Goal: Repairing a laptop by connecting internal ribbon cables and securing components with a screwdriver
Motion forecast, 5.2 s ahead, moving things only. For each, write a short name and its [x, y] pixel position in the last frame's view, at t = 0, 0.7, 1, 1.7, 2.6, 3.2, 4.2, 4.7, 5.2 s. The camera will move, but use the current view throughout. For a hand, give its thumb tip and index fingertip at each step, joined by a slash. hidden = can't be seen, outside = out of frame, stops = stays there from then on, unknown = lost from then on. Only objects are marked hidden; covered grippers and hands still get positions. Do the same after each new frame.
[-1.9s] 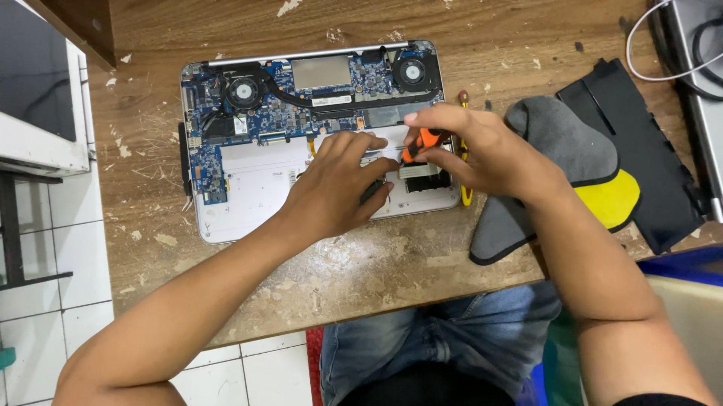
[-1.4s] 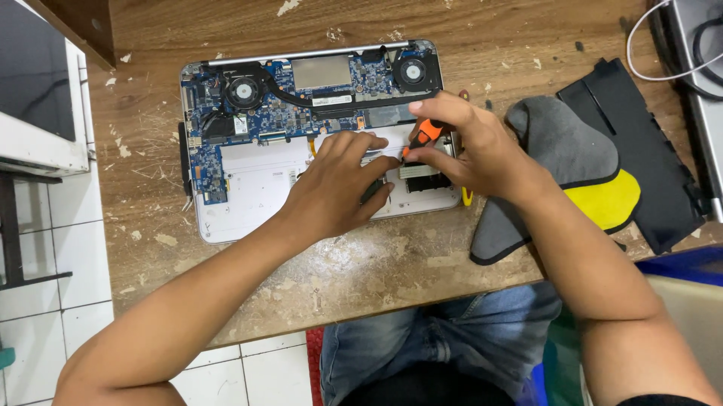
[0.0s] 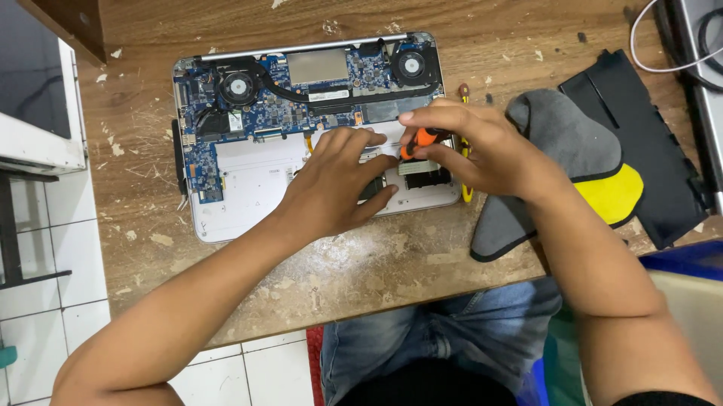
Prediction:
orange and black screwdriver: [423, 139] [422, 135] [425, 130] [421, 137] [426, 120] [421, 137] stops
left hand: [389, 187]/[390, 167] [395, 216]/[392, 165] [398, 212]/[392, 165] [397, 205]/[395, 158] [393, 191]/[405, 124] [394, 191]/[398, 140] [389, 187]/[389, 166] [388, 185]/[392, 167] [396, 186]/[394, 167]
right hand: [414, 151]/[402, 118] [412, 149]/[402, 106] [412, 148]/[408, 101] [415, 150]/[401, 111] [416, 139]/[412, 74] [411, 150]/[395, 113] [411, 149]/[401, 103] [413, 146]/[405, 100] [416, 153]/[407, 111]

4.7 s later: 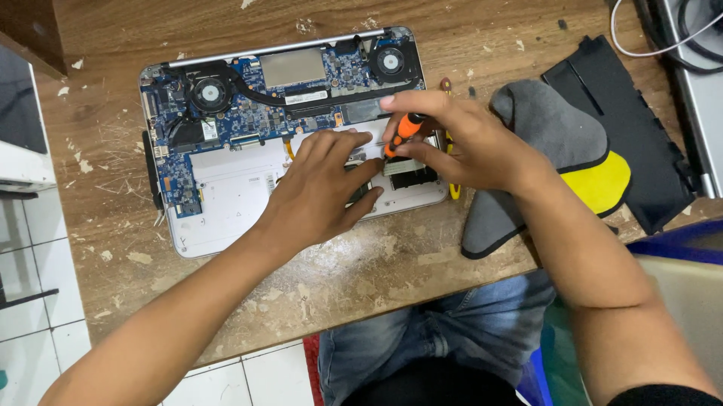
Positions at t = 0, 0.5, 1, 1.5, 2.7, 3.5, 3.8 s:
left hand: [374, 187]/[377, 168] [381, 188]/[378, 169] [381, 188]/[375, 169] [380, 188]/[375, 169] [381, 189]/[379, 166] [385, 187]/[384, 163] [391, 164]/[386, 129]
right hand: [396, 146]/[384, 99] [400, 153]/[387, 111] [390, 162]/[386, 107] [388, 161]/[390, 104] [404, 150]/[389, 110] [395, 147]/[390, 94] [407, 149]/[392, 82]

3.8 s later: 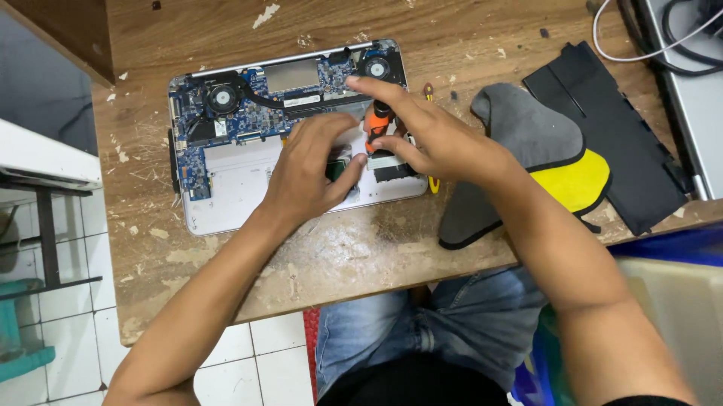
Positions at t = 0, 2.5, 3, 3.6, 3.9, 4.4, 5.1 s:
left hand: [362, 155]/[356, 125] [378, 140]/[377, 122] [349, 139]/[371, 112] [344, 130]/[364, 103] [356, 139]/[372, 107] [360, 146]/[358, 151] [365, 152]/[362, 159]
right hand: [377, 143]/[355, 84] [555, 155]/[560, 112] [343, 143]/[374, 132] [355, 146]/[374, 129] [357, 149]/[375, 137] [375, 144]/[372, 104] [366, 147]/[369, 103]

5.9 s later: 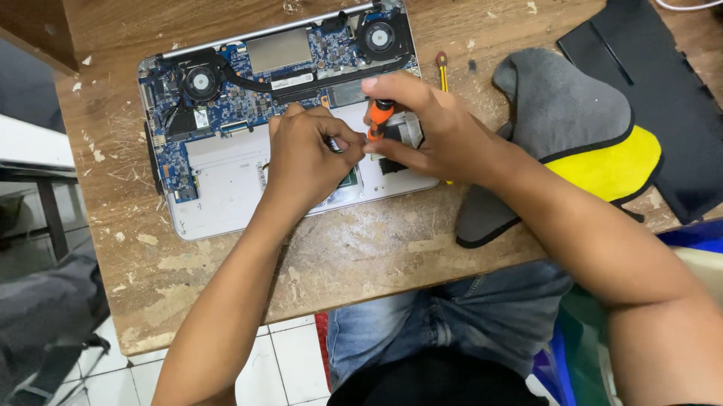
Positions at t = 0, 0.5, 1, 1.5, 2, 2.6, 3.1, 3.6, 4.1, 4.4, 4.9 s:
right hand: [369, 149]/[370, 87] [370, 135]/[369, 87] [387, 128]/[367, 85] [383, 135]/[366, 92] [370, 150]/[366, 95] [382, 132]/[370, 84] [391, 127]/[369, 86] [386, 131]/[369, 92] [375, 144]/[367, 92] [386, 126]/[369, 86] [380, 134]/[369, 83]

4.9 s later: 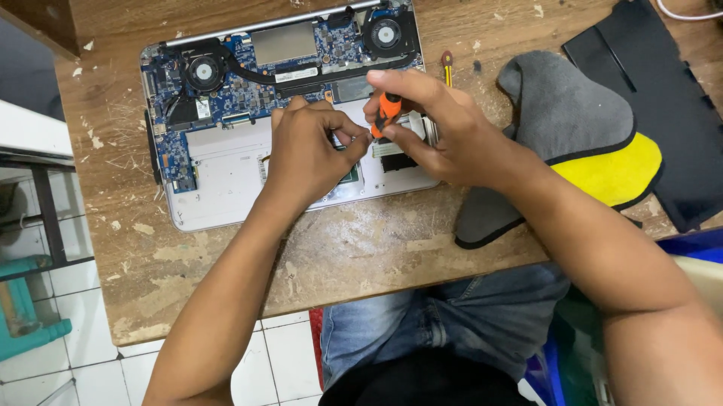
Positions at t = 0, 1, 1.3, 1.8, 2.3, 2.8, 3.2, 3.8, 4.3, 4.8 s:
orange and black screwdriver: [386, 112] [384, 110] [381, 111] [383, 108] [382, 108] [385, 100] [419, 63] [421, 63] [420, 64] [415, 67]
left hand: [364, 137]/[363, 143] [360, 143]/[360, 142] [362, 143]/[359, 141] [362, 144]/[361, 142] [362, 143]/[361, 141] [364, 138]/[364, 143] [361, 139]/[359, 134] [362, 135]/[352, 138] [358, 137]/[355, 138] [332, 123]/[333, 122]
right hand: [384, 130]/[375, 77] [380, 131]/[372, 75] [373, 141]/[369, 81] [378, 132]/[374, 74] [382, 129]/[375, 71] [383, 126]/[384, 57] [403, 90]/outside [407, 80]/outside [405, 82]/outside [398, 87]/[444, 9]

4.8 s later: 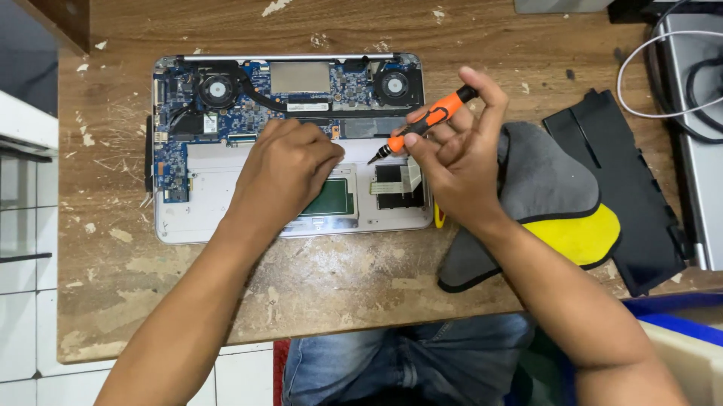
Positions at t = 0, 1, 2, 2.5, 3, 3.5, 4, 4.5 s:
orange and black screwdriver: [427, 122] [421, 137] [447, 179] [452, 185] [445, 203] [434, 187] [451, 200] [455, 199]
left hand: [339, 158]/[340, 157] [366, 182]/[367, 166] [412, 210]/[412, 201] [406, 210]/[419, 207] [408, 214]/[404, 213] [419, 236]/[414, 211] [410, 235]/[414, 205] [409, 237]/[410, 209]
right hand: [408, 136]/[460, 80] [402, 152]/[447, 95] [425, 191]/[438, 168] [424, 198]/[461, 180] [429, 211]/[443, 207] [414, 198]/[440, 175] [438, 207]/[441, 198] [428, 216]/[445, 199]

